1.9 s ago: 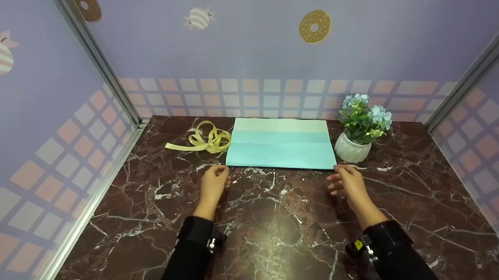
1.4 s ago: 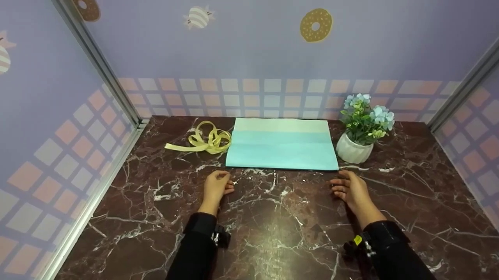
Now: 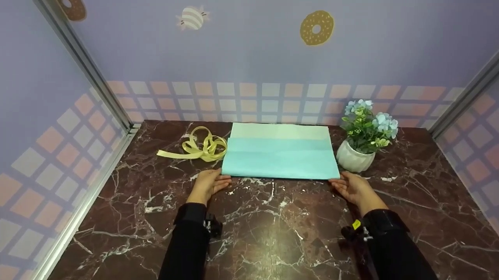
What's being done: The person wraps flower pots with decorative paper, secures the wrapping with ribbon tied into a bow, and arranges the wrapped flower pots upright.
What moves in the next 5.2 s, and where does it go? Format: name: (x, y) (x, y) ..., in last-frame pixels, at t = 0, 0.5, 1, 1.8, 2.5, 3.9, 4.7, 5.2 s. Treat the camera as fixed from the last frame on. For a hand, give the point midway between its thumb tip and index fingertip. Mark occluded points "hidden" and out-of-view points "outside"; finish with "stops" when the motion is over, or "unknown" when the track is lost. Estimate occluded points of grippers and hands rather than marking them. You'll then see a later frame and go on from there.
light blue wrapping paper: (281, 152) (280, 153) (279, 153) (279, 154) (279, 154) (279, 170) (277, 177) (276, 177)
left hand: (218, 166) (217, 166) (216, 166) (217, 168) (217, 166) (221, 176) (217, 176) (216, 177)

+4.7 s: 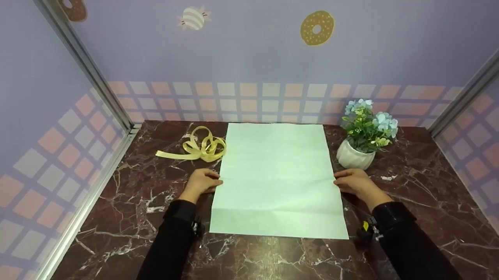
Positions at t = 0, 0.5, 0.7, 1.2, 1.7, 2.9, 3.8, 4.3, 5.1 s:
left hand: (218, 176) (217, 177) (217, 178) (217, 178) (218, 178) (248, 182) (272, 209) (272, 209) (273, 198)
right hand: (330, 175) (331, 175) (331, 175) (331, 177) (331, 177) (355, 162) (361, 149) (361, 141) (361, 140)

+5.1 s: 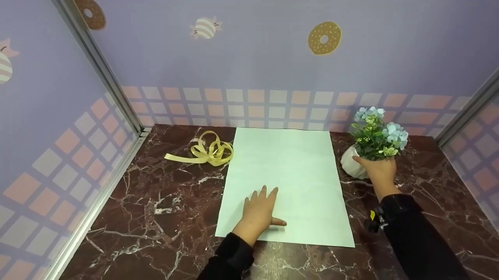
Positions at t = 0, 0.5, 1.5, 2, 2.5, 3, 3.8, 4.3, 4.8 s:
white pot with blue flowers: (369, 147) (365, 146) (335, 161) (328, 164) (329, 165) (326, 161) (324, 166) stops
left hand: (279, 203) (289, 185) (305, 174) (301, 172) (300, 170) (296, 164) (296, 166) (296, 162) (300, 163)
right hand: (367, 148) (362, 151) (336, 170) (321, 172) (328, 178) (319, 184) (304, 157) (301, 160) (306, 162)

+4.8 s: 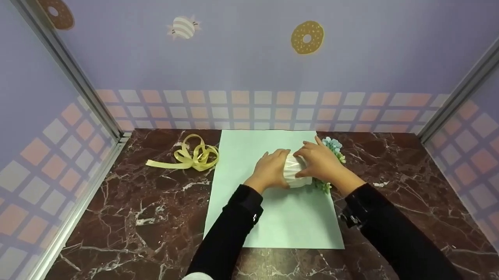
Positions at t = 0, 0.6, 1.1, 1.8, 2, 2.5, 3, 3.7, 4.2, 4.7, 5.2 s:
left hand: (287, 165) (290, 165) (287, 163) (265, 168) (250, 179) (218, 211) (207, 230) (210, 233) (209, 216) (217, 210) (215, 205)

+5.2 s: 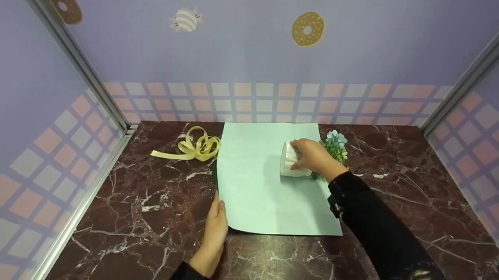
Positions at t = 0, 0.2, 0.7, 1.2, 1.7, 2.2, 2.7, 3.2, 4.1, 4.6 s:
light blue wrapping paper: (274, 177) (275, 177) (278, 177) (281, 180) (283, 171) (287, 171) (289, 169) (293, 170) stops
left hand: (217, 193) (223, 189) (243, 183) (264, 182) (281, 184) (293, 185) (291, 199) (297, 206) (305, 210) (305, 211)
right hand: (289, 153) (289, 153) (289, 153) (288, 151) (291, 148) (303, 129) (297, 131) (303, 132) (310, 139) (303, 135)

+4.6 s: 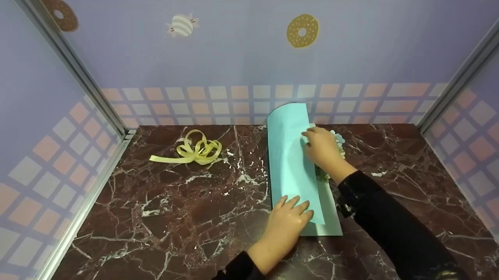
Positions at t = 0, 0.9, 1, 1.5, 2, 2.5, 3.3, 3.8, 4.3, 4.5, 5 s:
light blue wrapping paper: (295, 170) (294, 168) (294, 168) (294, 170) (294, 171) (294, 170) (293, 163) (290, 162) stops
white pot with blue flowers: (320, 158) (320, 158) (320, 158) (320, 158) (322, 156) (321, 153) (292, 137) (288, 135) (293, 134) (293, 135) (285, 134)
left hand: (305, 211) (309, 212) (310, 213) (297, 202) (272, 200) (279, 211) (327, 209) (336, 202) (298, 191) (254, 171) (219, 148)
right hand: (301, 136) (279, 153) (280, 153) (280, 152) (282, 155) (282, 153) (285, 153) (291, 154) stops

